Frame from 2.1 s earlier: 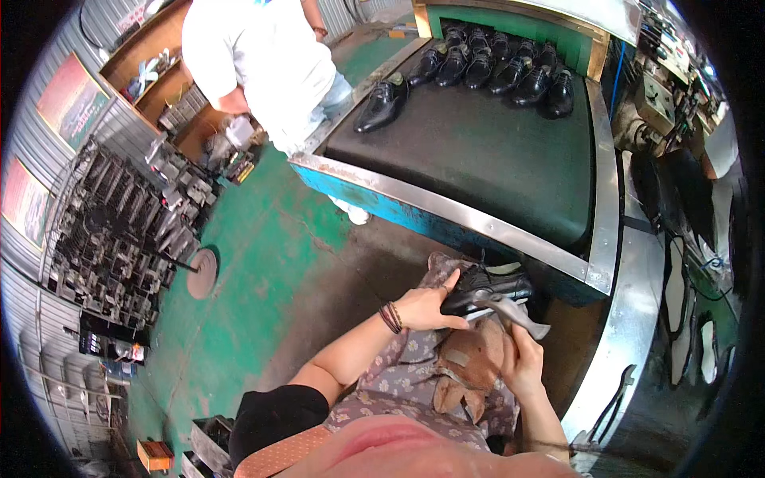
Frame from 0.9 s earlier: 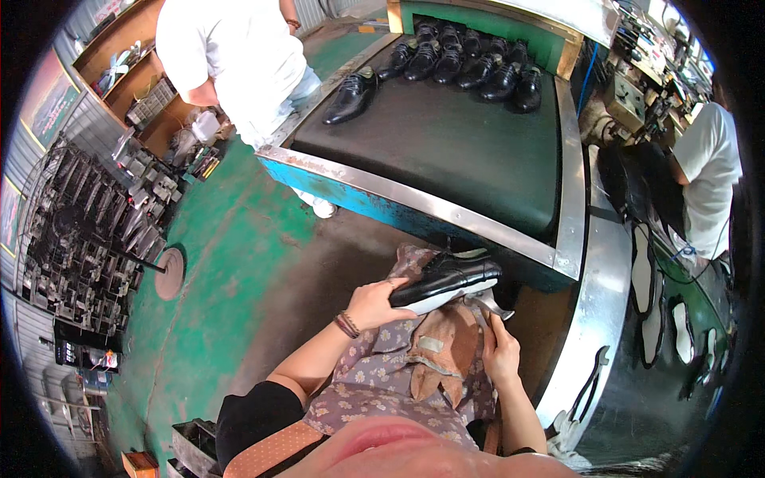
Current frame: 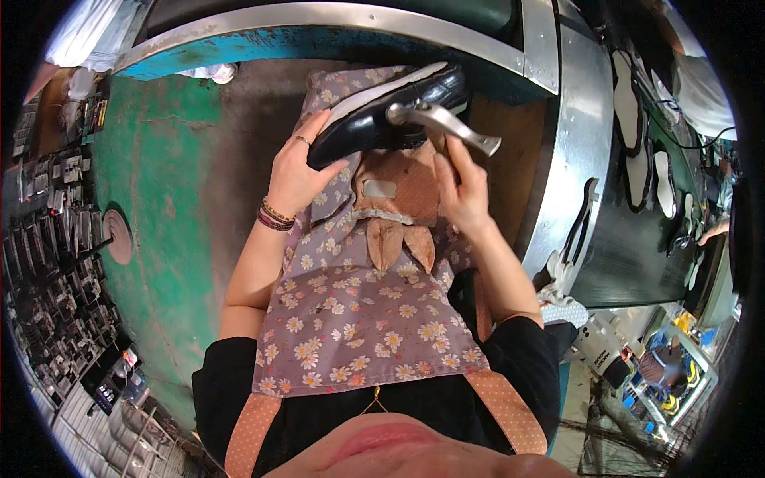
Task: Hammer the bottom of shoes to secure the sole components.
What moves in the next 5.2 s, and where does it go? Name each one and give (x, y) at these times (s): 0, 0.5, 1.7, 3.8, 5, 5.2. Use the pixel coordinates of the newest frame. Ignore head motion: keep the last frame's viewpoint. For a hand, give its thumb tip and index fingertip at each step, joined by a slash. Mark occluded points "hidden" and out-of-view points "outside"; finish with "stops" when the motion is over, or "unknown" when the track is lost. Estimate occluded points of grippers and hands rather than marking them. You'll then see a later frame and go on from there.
metal shoe hammer with wooden handle: (440, 122) (404, 102) (398, 129) (384, 146) (404, 166) (400, 165)
black leather shoe with white insole: (385, 114) (374, 135) (396, 112) (396, 118) outside outside
left hand: (342, 164)/(327, 111) (330, 169)/(322, 123) (332, 166)/(322, 118) (335, 173)/(323, 131) outside outside
right hand: (436, 161)/(443, 132) (417, 150)/(411, 115) (413, 168)/(409, 143) (393, 180)/(377, 137) (410, 193)/(411, 172) (406, 194)/(408, 171)

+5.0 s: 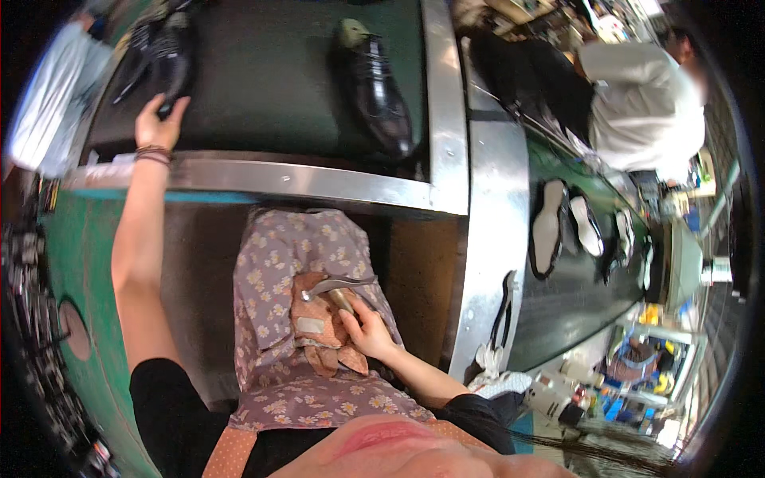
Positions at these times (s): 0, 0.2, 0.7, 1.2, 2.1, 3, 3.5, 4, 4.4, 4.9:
metal shoe hammer with wooden handle: (335, 289) (331, 290) (325, 282) (326, 285) (335, 277) (370, 281) (344, 281) (370, 286) (354, 326) (362, 317)
black leather shoe with white insole: (374, 91) (374, 91) (373, 80) (323, 94) (275, 244) (309, 256) (311, 259) (314, 256) (320, 256) (320, 266)
left hand: (183, 101)/(171, 99) (175, 73)/(186, 66) (404, 138)/(409, 116) (298, 162)/(318, 110) (273, 308)/(264, 241) (294, 301)/(269, 243) (305, 310)/(280, 256) (304, 307)/(282, 256) (304, 316)/(291, 258) (300, 316)/(296, 267)
right hand: (342, 314)/(342, 293) (339, 315)/(338, 293) (332, 309)/(332, 297) (333, 303)/(335, 287) (333, 295)/(336, 280) (371, 309)/(364, 293) (358, 311)/(356, 287) (368, 326)/(368, 310) (354, 344)/(344, 322) (364, 336)/(351, 317)

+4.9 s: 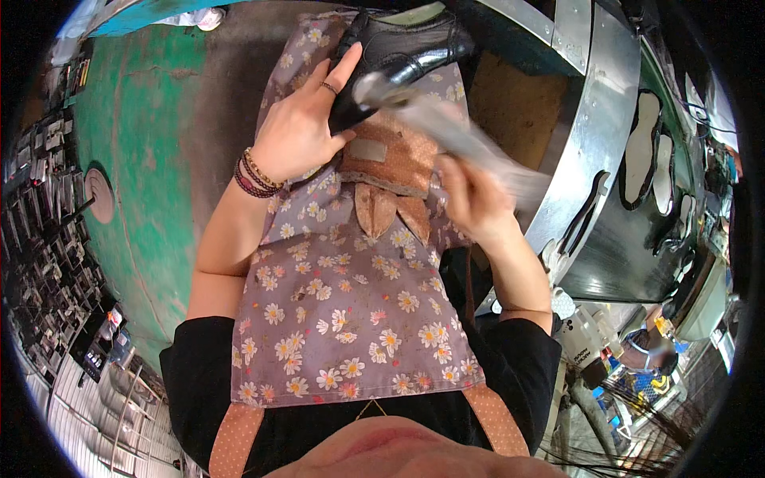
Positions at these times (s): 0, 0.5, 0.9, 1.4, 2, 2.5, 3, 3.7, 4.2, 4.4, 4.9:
metal shoe hammer with wooden handle: (445, 129) (457, 95) (488, 66) (524, 83) (467, 75) (374, 106) (470, 125) (474, 121) (490, 77) (441, 60) (476, 73)
black leather shoe with white insole: (394, 57) (408, 57) (407, 58) (419, 92) (408, 103) (436, 90) (416, 113) (426, 103) (426, 96) (426, 99) (428, 106)
left hand: (347, 126)/(360, 44) (353, 126)/(368, 38) (344, 125)/(352, 40) (344, 127)/(355, 66) (343, 134)/(356, 81) (353, 139)/(354, 87) (349, 136)/(360, 85) (347, 134)/(353, 81) (345, 132)/(350, 78) (347, 134)/(354, 79) (352, 134)/(360, 82)
right hand: (437, 163)/(430, 120) (448, 130)/(455, 105) (481, 108)/(491, 84) (496, 125)/(515, 102) (448, 136)/(469, 78) (420, 152)/(399, 105) (451, 160)/(459, 117) (466, 147)/(465, 114) (485, 119)/(495, 75) (456, 106)/(459, 62) (454, 125)/(464, 77)

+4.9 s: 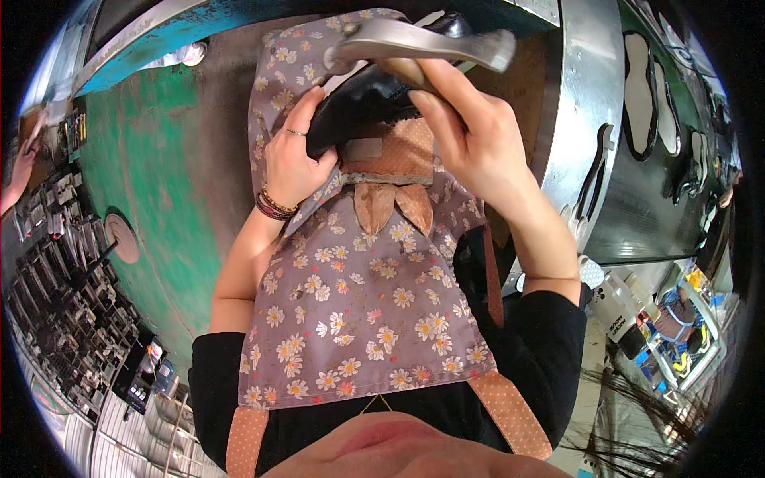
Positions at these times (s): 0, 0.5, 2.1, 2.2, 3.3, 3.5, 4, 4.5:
metal shoe hammer with wooden handle: (412, 45) (428, 80) (495, 101) (487, 102) (357, 140) (368, 135) (357, 122) (363, 109)
black leather shoe with white insole: (377, 93) (374, 89) (356, 74) (347, 68) hidden hidden hidden hidden
left hand: (329, 140)/(320, 88) (329, 142)/(320, 91) (288, 153)/(297, 103) (282, 154)/(293, 102) unknown
right hand: (408, 105)/(399, 53) (440, 116)/(443, 91) (477, 123)/(479, 111) (470, 132)/(471, 119) (377, 181)/(380, 145) (382, 172)/(383, 136) (370, 157)/(369, 121) (376, 148)/(377, 119)

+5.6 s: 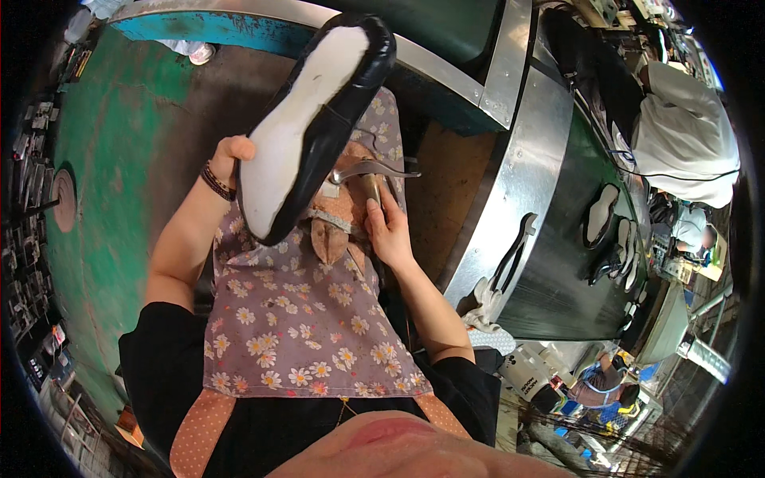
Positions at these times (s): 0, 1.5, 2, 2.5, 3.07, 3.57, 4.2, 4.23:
metal shoe hammer with wooden handle: (369, 172) (380, 151) (402, 166) (324, 201) (438, 139) (448, 139) (475, 140) (472, 136)
black leather shoe with white insole: (314, 125) (352, 120) (346, 117) (340, 129) (345, 132) (343, 134) (359, 150) (357, 148)
left hand: (245, 151)/(298, 126) (309, 171)/(325, 98) (311, 179)/(323, 100) (298, 183)/(323, 110) (290, 181)/(321, 115) (287, 181)/(321, 116) (297, 173)/(314, 120) (302, 179)/(321, 125)
right hand: (368, 202)/(371, 181) (385, 192)/(388, 161) (376, 205)/(373, 182) (357, 230)/(330, 190) (426, 182)/(435, 159) (437, 176)/(454, 150) (447, 182)/(471, 156) (443, 182)/(462, 156)

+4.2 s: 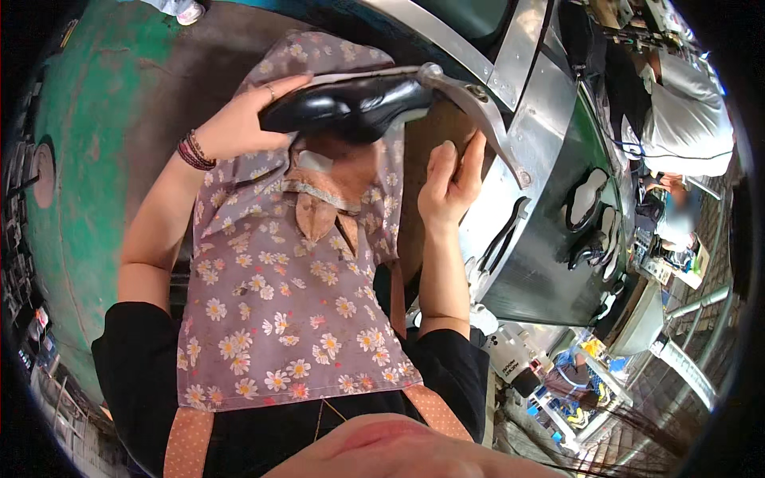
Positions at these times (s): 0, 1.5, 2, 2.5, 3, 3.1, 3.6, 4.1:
metal shoe hammer with wooden handle: (478, 103) (327, 122) (391, 108) (431, 120) (428, 108) (446, 100) (516, 117) (436, 106)
black leather shoe with white insole: (347, 104) (371, 99) (349, 107) (344, 104) (350, 100) stops
right hand: (441, 149)/(464, 123) (345, 156)/(334, 100) (385, 145)/(391, 124) (407, 162)/(415, 141) (418, 143)/(429, 121) (434, 137)/(448, 117) (473, 141)/(494, 125) (420, 146)/(431, 133)

